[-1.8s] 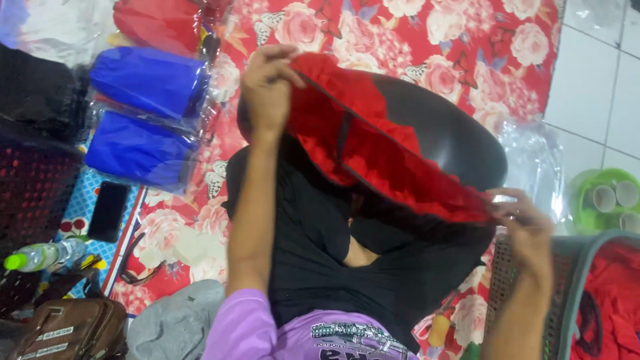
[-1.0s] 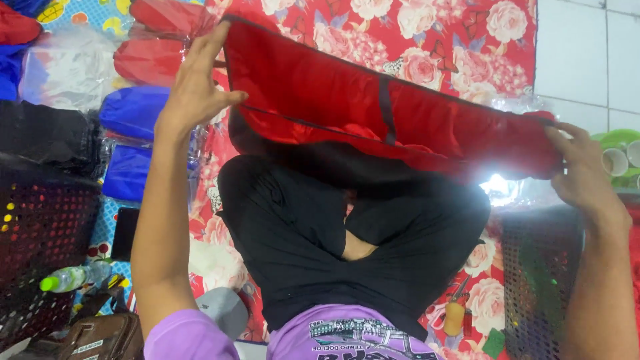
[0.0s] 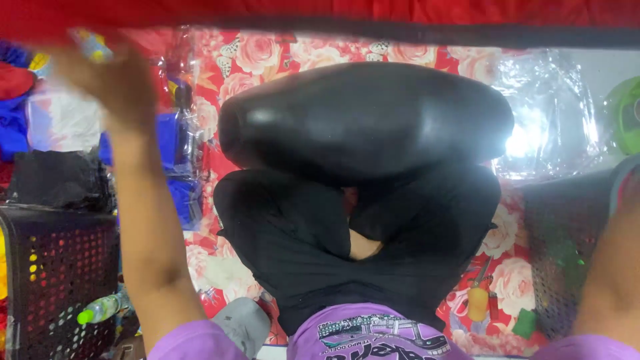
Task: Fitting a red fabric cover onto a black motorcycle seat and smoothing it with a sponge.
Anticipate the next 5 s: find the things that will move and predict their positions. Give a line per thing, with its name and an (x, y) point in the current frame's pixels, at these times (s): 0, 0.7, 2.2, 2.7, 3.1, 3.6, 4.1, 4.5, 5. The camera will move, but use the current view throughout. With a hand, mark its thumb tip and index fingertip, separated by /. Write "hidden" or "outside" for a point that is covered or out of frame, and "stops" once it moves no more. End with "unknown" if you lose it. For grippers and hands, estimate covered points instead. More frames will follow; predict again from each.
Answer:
red fabric seat cover: (370, 14) (369, 88) (339, 92) (324, 113) (329, 94) (325, 145) (328, 155) (336, 140) (345, 137)
left hand: (91, 33)/(55, 17) (206, 90)/(213, 86) (165, 124)/(171, 124) (205, 133)/(210, 134) (168, 98)/(184, 91) (198, 124)/(202, 123) (219, 147)/(213, 152) (207, 116)/(214, 124) (218, 121)/(221, 129)
right hand: (593, 100)/(590, 80) (537, 96)/(539, 92) unknown

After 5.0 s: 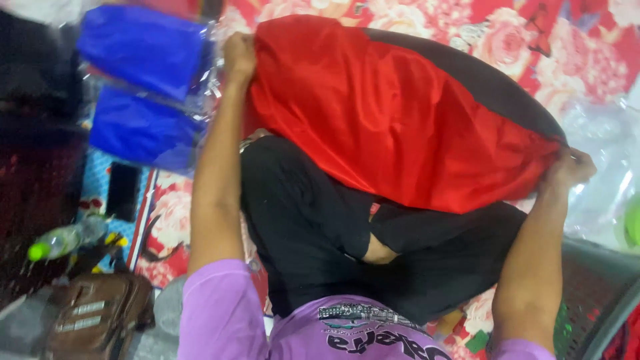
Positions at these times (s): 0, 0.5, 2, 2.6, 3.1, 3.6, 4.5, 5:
red fabric seat cover: (395, 120) (392, 124) (427, 112) (337, 284) (342, 266) (357, 239) (341, 218) (355, 204)
black motorcycle seat: (410, 110) (417, 105) (487, 77) (393, 252) (365, 255) (373, 225) (335, 248) (354, 226)
left hand: (251, 42)/(253, 54) (245, 42)/(252, 47) outside (64, 159)/(74, 159) (133, 158)/(136, 158) (165, 152)/(174, 157) (161, 144)/(168, 137) (183, 141)/(183, 139)
right hand: (561, 144)/(563, 146) (564, 139)/(583, 177) outside (612, 262)/(593, 264) (560, 275)/(553, 289) (546, 261)/(543, 262) (518, 216)/(521, 218) (541, 209)/(540, 210)

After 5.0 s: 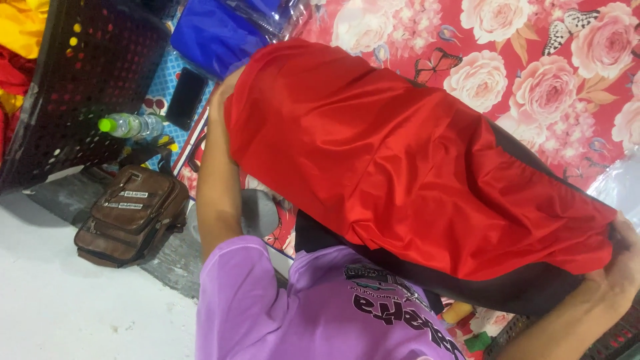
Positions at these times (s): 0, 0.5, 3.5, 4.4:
red fabric seat cover: (410, 165) (405, 173) (438, 191) (457, 220)
black motorcycle seat: (415, 175) (410, 183) (438, 191) (437, 200)
left hand: (254, 66)/(255, 64) (222, 124)/(226, 125) (379, 246)/(397, 234) (539, 190)/(531, 168)

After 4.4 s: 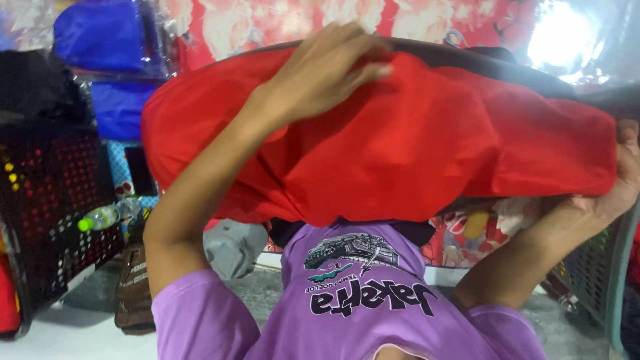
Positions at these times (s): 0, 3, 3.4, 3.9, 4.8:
red fabric seat cover: (380, 145) (407, 140) (426, 136) (419, 138) (415, 137)
black motorcycle seat: (380, 135) (405, 137) (423, 133) (416, 135) (392, 141)
left hand: (391, 75)/(384, 59) (610, 80)/(585, 72) (586, 71)/(577, 76) (563, 83)/(559, 94) (428, 23)/(385, 35)
right hand: (598, 151)/(621, 149) (522, 180)/(510, 172) (574, 181)/(556, 171) (562, 177)/(550, 178) (565, 180)/(569, 179)

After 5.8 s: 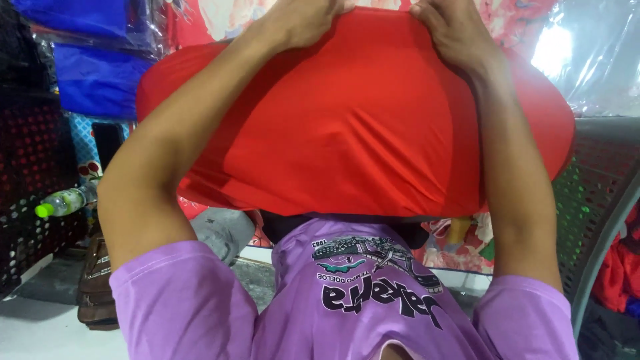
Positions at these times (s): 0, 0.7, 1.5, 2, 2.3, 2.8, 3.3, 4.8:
red fabric seat cover: (355, 118) (359, 129) (345, 141) (325, 142) (339, 140) (356, 128) (340, 130) (344, 124)
black motorcycle seat: hidden hidden (345, 141) (325, 142) (339, 140) hidden hidden (346, 129)
left hand: (349, 5)/(327, 15) (298, 18)/(295, 36) (320, 215)/(330, 217) (331, 247)/(333, 243) (283, 236)/(295, 248) (219, 184)/(228, 178) (213, 190)/(222, 188) (218, 195)/(224, 184)
right hand: (415, 8)/(434, 26) (409, 27)/(423, 35) (271, 81)/(271, 52) (266, 39)/(271, 42) (267, 56)/(268, 45) (194, 59)/(210, 54) (193, 59)/(223, 48) (205, 24)/(201, 19)

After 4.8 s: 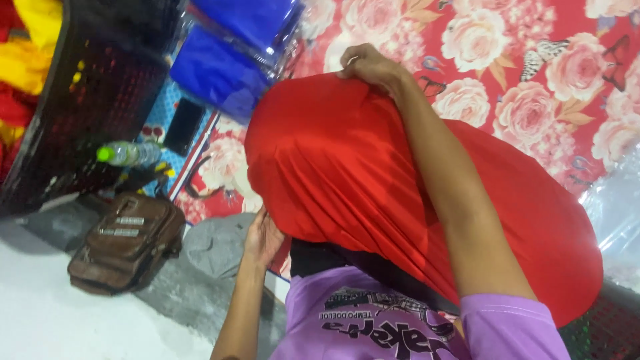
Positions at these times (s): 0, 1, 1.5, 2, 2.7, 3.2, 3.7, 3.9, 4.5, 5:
red fabric seat cover: (415, 195) (408, 184) (405, 191) (409, 189) (412, 190) (406, 187) (412, 189) (402, 186) (462, 216) (486, 228)
black motorcycle seat: (415, 200) (408, 189) (405, 196) (409, 195) (412, 195) (406, 192) (413, 194) (403, 191) (462, 216) (486, 228)
left hand: (267, 205)/(276, 198) (256, 185)/(263, 183) (255, 179)/(261, 185) (261, 184)/(268, 193) (265, 184)/(271, 191) (275, 188)/(271, 192) (267, 180)/(273, 177) (249, 171)/(263, 166) (341, 138)/(327, 102) (433, 136)/(423, 114)
right hand: (342, 71)/(344, 67) (309, 64)/(303, 57) (314, 83)/(315, 81) (316, 77)/(321, 78) (321, 83)/(337, 86) (320, 75)/(348, 90) (382, 77)/(392, 75) (503, 119)/(513, 116) (559, 289)/(599, 289) (588, 294)/(619, 287)

